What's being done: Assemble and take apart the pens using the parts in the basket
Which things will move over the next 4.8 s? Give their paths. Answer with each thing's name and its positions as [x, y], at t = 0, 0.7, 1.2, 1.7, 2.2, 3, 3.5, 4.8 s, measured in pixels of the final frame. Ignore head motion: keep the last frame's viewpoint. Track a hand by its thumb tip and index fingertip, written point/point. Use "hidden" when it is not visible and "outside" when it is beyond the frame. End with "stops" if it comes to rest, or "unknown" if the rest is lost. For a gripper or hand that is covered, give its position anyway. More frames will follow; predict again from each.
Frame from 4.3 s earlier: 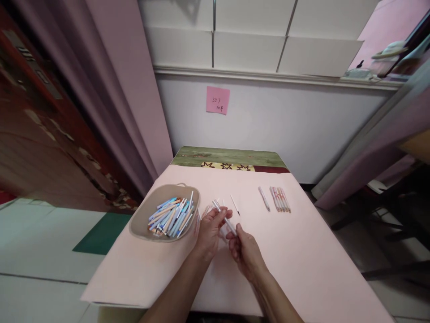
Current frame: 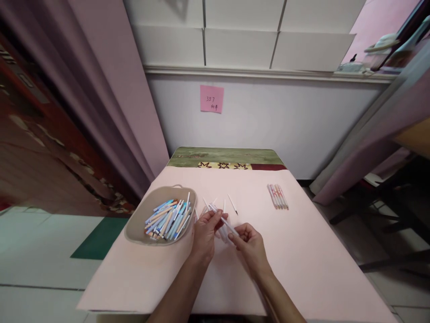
white patterned pen: [275, 196] [275, 196] [275, 196] [275, 196] [276, 194] [222, 223] [221, 225] [217, 220]
left hand: [221, 212]/[222, 212] [213, 208]/[211, 205] [217, 222]/[222, 216] [205, 219]/[214, 207] [213, 218]/[217, 211] [227, 219]/[228, 218] [227, 217]/[227, 217] [222, 214]/[222, 213]
right hand: [228, 234]/[234, 235] [237, 230]/[241, 235] [232, 230]/[234, 238] [239, 227]/[237, 226] [275, 202]/[280, 203] [234, 228]/[226, 245] [232, 231]/[231, 239] [232, 231]/[232, 239]

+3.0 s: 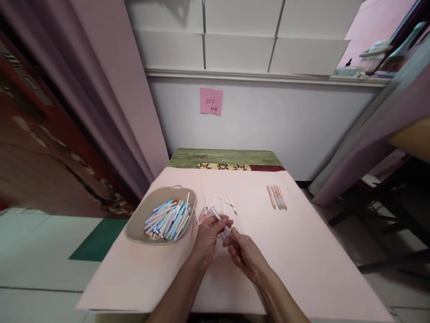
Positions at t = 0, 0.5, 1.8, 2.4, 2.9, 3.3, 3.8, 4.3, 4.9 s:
white patterned pen: [221, 221] [221, 222] [218, 220] [232, 222] hidden hidden hidden hidden hidden
pink patterned pen: [271, 197] [271, 197] [271, 197] [271, 197] [271, 197] [269, 195] [221, 218] [219, 224] [221, 224]
left hand: [226, 219]/[228, 218] [226, 217]/[226, 217] [221, 214]/[222, 213] [211, 203]/[211, 202] [215, 222]/[215, 219] [213, 221]/[214, 217] [222, 214]/[224, 214] [221, 220]/[221, 217] [222, 219]/[221, 217]
right hand: [234, 228]/[225, 245] [231, 230]/[230, 239] [231, 231]/[231, 239] [240, 228]/[241, 235] [256, 213]/[256, 213] [272, 202]/[275, 205] [231, 228]/[230, 237] [226, 234]/[226, 239] [232, 226]/[227, 238]

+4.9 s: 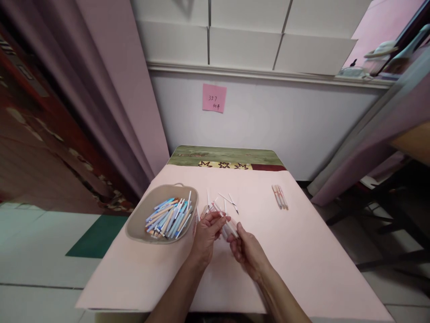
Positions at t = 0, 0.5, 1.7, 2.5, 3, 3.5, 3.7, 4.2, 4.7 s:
pink patterned pen: [226, 223] [228, 222] [235, 219] hidden hidden hidden hidden hidden hidden
white patterned pen: [277, 197] [277, 197] [277, 197] [277, 193] [249, 207] [228, 227] [229, 230] [230, 229] [239, 217]
left hand: [226, 218]/[225, 216] [226, 217]/[225, 215] [220, 220]/[226, 210] [212, 222]/[220, 214] [229, 217]/[229, 211] [225, 216]/[226, 219] [226, 217]/[226, 220] [226, 215]/[226, 217] [229, 210]/[227, 211]
right hand: [236, 225]/[230, 237] [236, 229]/[232, 234] [236, 222]/[236, 223] [277, 201]/[280, 203] [255, 216]/[255, 221] [232, 232]/[231, 243] [230, 236]/[231, 238] [237, 228]/[232, 239] [235, 229]/[239, 231]

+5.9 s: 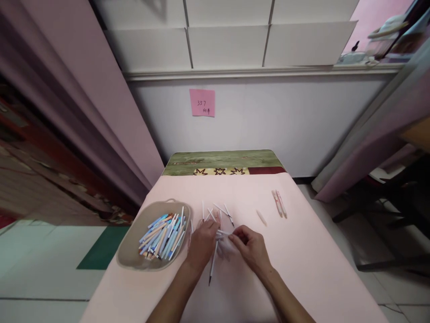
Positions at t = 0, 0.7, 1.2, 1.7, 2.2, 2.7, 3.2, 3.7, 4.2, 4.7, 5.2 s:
pink patterned pen: [277, 204] [277, 204] [277, 204] [277, 200] [222, 227] [218, 231] [219, 232] [221, 233] [222, 233] [228, 235] hidden
translucent pink pen barrel: [261, 218] [260, 219] [234, 226] hidden hidden hidden hidden hidden hidden hidden hidden
white pen refill: [213, 263] [213, 263] [215, 249] [213, 241] [211, 245] [207, 252] stops
left hand: [215, 233]/[223, 226] [207, 229]/[212, 223] [209, 268]/[216, 257] [213, 260]/[216, 264] [222, 227]/[223, 222] [218, 223]/[218, 225] [217, 222]/[218, 224] [218, 222]/[217, 223] [208, 216]/[207, 215] [206, 216]/[205, 210] [198, 210]/[194, 200]
right hand: [233, 235]/[235, 240] [261, 219]/[264, 222] [235, 226]/[234, 225] [276, 207]/[280, 210] [233, 233]/[236, 238] [222, 241]/[227, 243] [226, 235]/[224, 246] [222, 243]/[228, 245] [231, 245]/[238, 246] [234, 241]/[235, 239] [283, 209]/[286, 211]

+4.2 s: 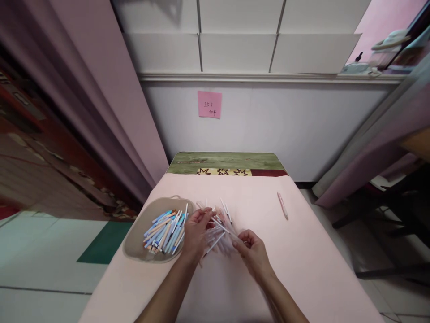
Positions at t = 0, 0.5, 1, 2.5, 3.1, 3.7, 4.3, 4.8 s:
pink patterned pen: [282, 205] [282, 205] [283, 203] [226, 230] [225, 231] [229, 232] [226, 230] hidden
left hand: [214, 212]/[212, 211] [211, 213]/[210, 207] [203, 206]/[199, 197] [224, 219]/[224, 219] [221, 219]/[218, 221] [198, 207]/[189, 203] [217, 232]/[226, 222] [209, 235]/[218, 221]
right hand: [234, 241]/[240, 243] [237, 238]/[237, 236] [285, 210]/[288, 212] [232, 234]/[227, 244] [225, 241]/[233, 247] [238, 242]/[242, 258] [232, 233]/[229, 251] [240, 229]/[239, 234]

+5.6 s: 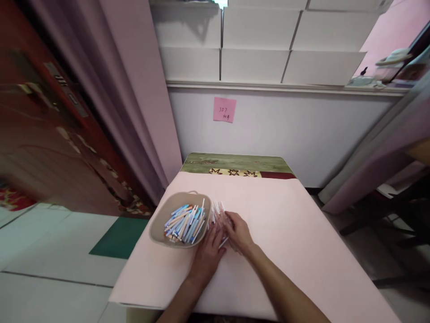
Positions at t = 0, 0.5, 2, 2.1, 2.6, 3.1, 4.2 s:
pile of loose pen parts: [220, 223] [217, 236] [223, 231] [224, 230] [225, 233] [225, 233] [222, 227]
left hand: [222, 246]/[224, 230] [192, 245]/[194, 239] [221, 257]/[214, 229] [222, 257]/[214, 229] [199, 203]/[196, 204] [191, 204]/[188, 201] [211, 252]/[223, 235]
right hand: [226, 223]/[224, 213] [229, 229]/[230, 218] [220, 201]/[219, 200] [220, 202]/[220, 202] [254, 212]/[252, 214] [258, 216]/[255, 216] [231, 267]/[235, 248]

